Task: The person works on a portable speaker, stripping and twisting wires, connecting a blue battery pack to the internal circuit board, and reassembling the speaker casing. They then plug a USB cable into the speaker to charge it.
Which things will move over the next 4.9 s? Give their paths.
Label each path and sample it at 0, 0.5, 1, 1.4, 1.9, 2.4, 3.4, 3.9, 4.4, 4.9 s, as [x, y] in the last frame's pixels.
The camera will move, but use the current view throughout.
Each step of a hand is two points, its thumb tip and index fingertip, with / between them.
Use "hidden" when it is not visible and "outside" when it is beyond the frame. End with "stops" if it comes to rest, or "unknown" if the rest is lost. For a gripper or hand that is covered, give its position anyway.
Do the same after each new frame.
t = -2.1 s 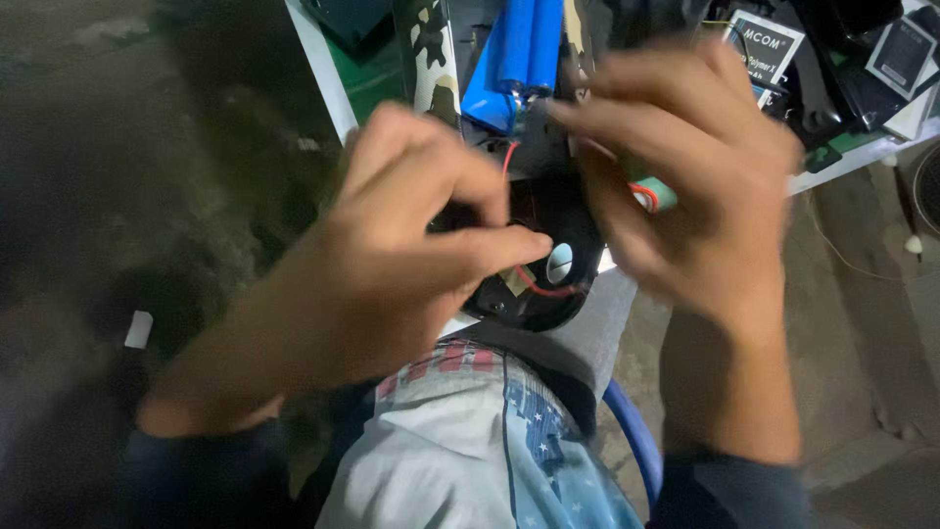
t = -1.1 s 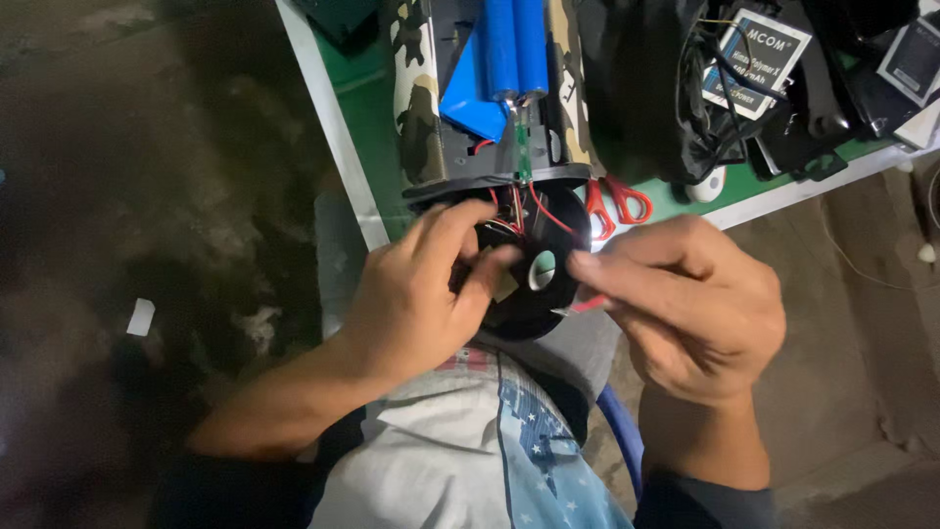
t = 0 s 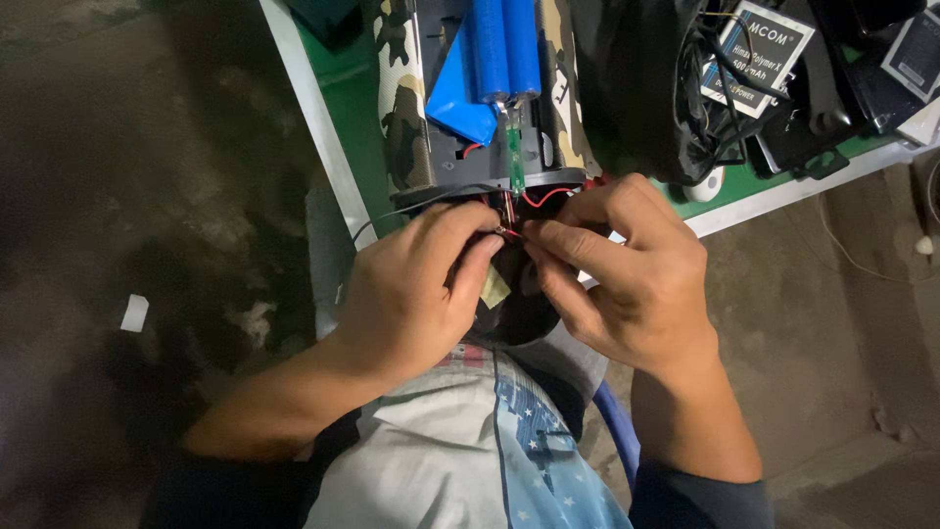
left hand: [498, 245]/[490, 209] [495, 248]/[499, 225] [489, 249]/[481, 240] [481, 249]/[477, 237] [472, 260]/[497, 230] [486, 252]/[483, 241] [483, 265]/[479, 244] [464, 285]/[463, 265] [466, 303]/[448, 285] [378, 290]/[387, 275]
right hand: [540, 256]/[537, 220] [529, 260]/[530, 223] [506, 266]/[510, 238] [499, 267]/[512, 239] [506, 266]/[516, 241] [502, 264]/[512, 237] [505, 254]/[513, 231] [531, 271]/[538, 248] [498, 281]/[486, 265] [485, 281]/[491, 268]

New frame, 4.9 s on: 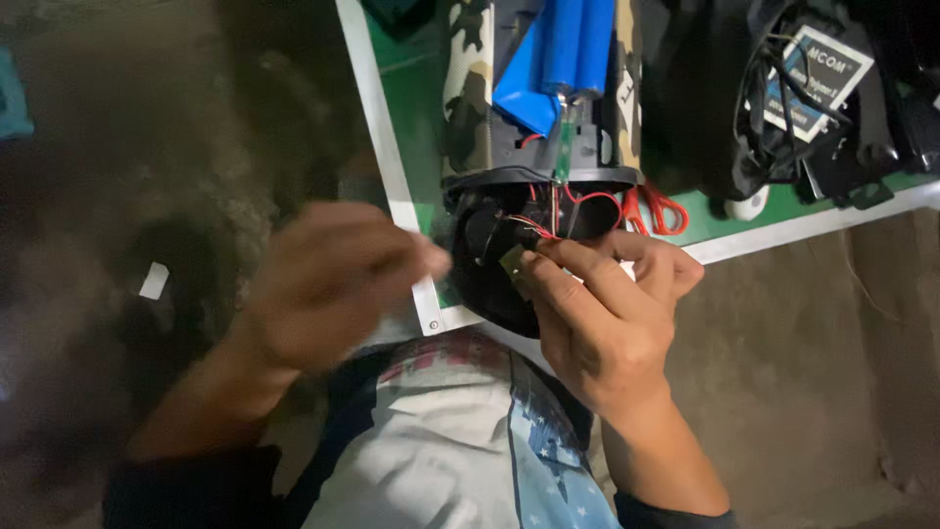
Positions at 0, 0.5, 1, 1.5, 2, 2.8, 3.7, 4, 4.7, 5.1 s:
thin black battery wire: [458, 185] [497, 221] [503, 218] [501, 221] [513, 222] [512, 225] [507, 225] [513, 224] hidden hidden
left hand: [422, 269]/[437, 254] [505, 279]/[503, 249] [496, 279]/[510, 261] [503, 264]/[493, 262] [501, 265]/[497, 254] [499, 279]/[496, 268] [502, 271]/[493, 274] [500, 267]/[491, 270] [516, 259]/[526, 220] [519, 284]/[520, 261]
right hand: [524, 274]/[533, 260] [528, 276]/[533, 255] [527, 269]/[530, 254] [515, 273]/[523, 257] [518, 280]/[529, 263] [523, 274]/[527, 266] [515, 273]/[527, 261] [562, 258]/[579, 227] [553, 259]/[568, 239] [548, 274]/[557, 244]

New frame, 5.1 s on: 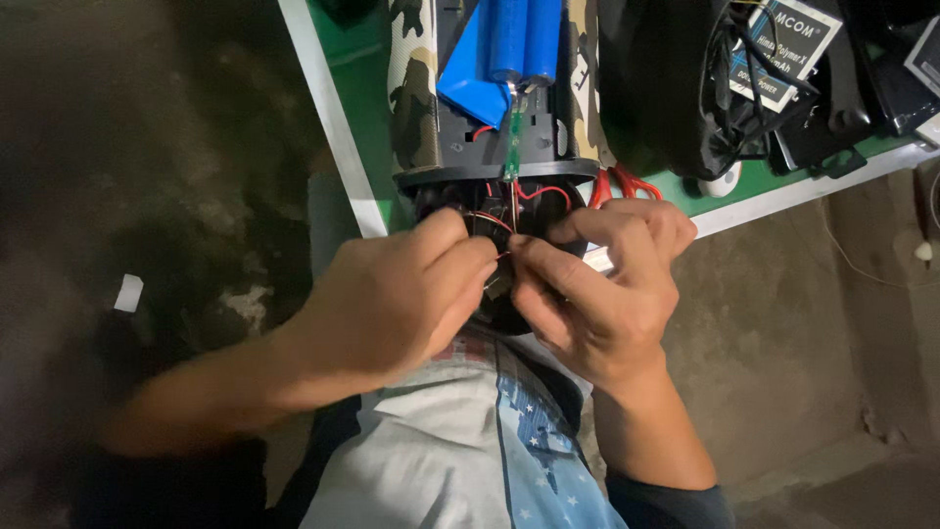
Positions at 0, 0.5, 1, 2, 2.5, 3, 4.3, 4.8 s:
left hand: [487, 285]/[486, 261] [473, 261]/[464, 241] [459, 245]/[457, 231] [475, 237]/[492, 204] [477, 248]/[498, 216] [496, 257]/[495, 240] [495, 248]/[495, 240] [503, 266]/[496, 251]
right hand: [517, 271]/[522, 241] [530, 269]/[539, 250] [531, 270]/[539, 251] [532, 239]/[531, 218] [535, 257]/[534, 224] [506, 261]/[522, 241] [519, 259]/[530, 234] [510, 258]/[528, 237]

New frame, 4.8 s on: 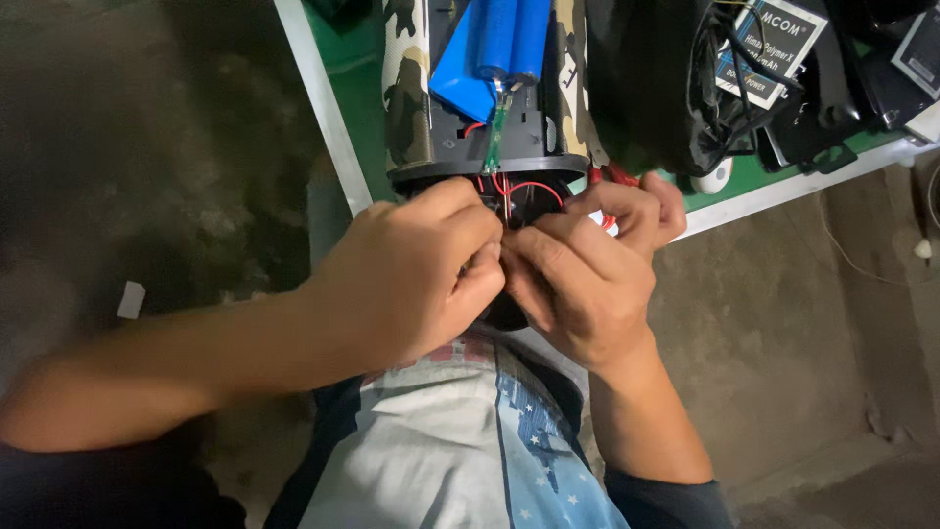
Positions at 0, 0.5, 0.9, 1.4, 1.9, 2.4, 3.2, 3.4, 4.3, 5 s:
black speaker end cap with control panel: [504, 301] [504, 301] [504, 301] [504, 301] [504, 301] [486, 260] [495, 263] [489, 270] [477, 249] [468, 245]
red battery wire: [549, 188] [551, 183] [555, 189] [552, 183] [565, 204] stops
left hand: [494, 264]/[487, 250] [477, 247]/[481, 234] [491, 256]/[485, 255] [471, 265]/[497, 230] [451, 250]/[457, 221] [468, 345]/[445, 315] [453, 326]/[439, 294] [441, 318]/[421, 287] [411, 288]/[384, 240] [409, 279]/[384, 230]
right hand: [501, 257]/[518, 236] [511, 253]/[526, 230] [510, 256]/[523, 239] [514, 252]/[525, 232] [566, 257]/[591, 235] [568, 285]/[603, 249] [562, 286]/[596, 225] [557, 308]/[595, 235] [568, 258]/[581, 221] [562, 251]/[575, 209]

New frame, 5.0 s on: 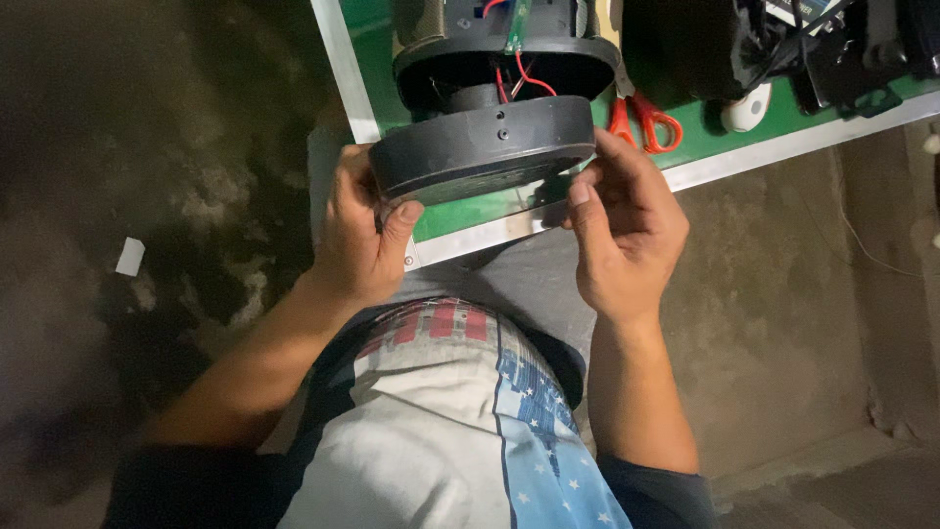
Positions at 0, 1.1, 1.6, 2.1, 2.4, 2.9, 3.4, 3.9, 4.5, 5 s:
right hand: [582, 183]/[600, 135] [566, 184]/[582, 152] [575, 196]/[592, 168] [573, 189]/[592, 159] [573, 189]/[589, 161] [570, 186]/[586, 161] [563, 188]/[589, 131] [565, 175]/[586, 120] [588, 172]/[599, 109] [605, 161]/[610, 103]

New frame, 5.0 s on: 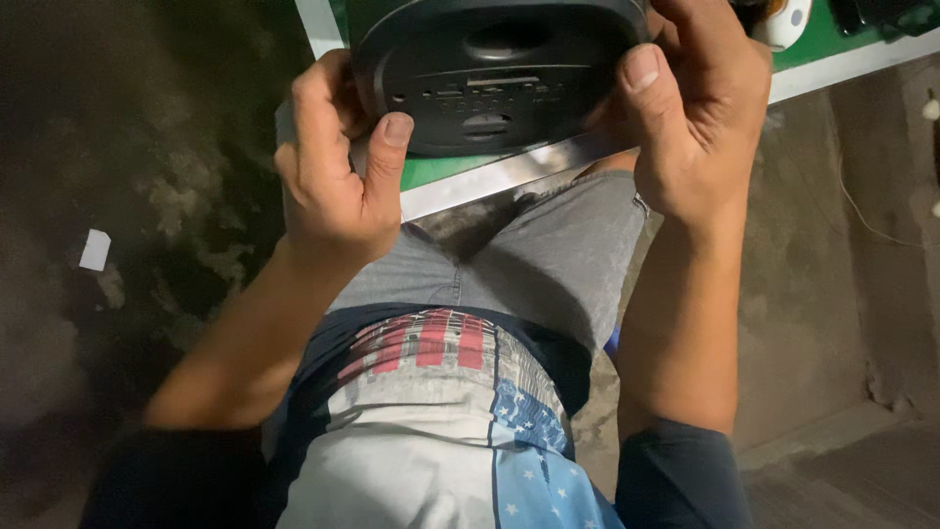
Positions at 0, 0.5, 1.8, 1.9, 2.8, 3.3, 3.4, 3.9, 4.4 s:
right hand: [635, 60]/outside [641, 59]/outside [694, 67]/outside [708, 78]/[695, 13] [638, 118]/[639, 59] [527, 177]/[521, 116] [527, 173]/[521, 105] [550, 158]/[552, 91] [563, 154]/[571, 85]

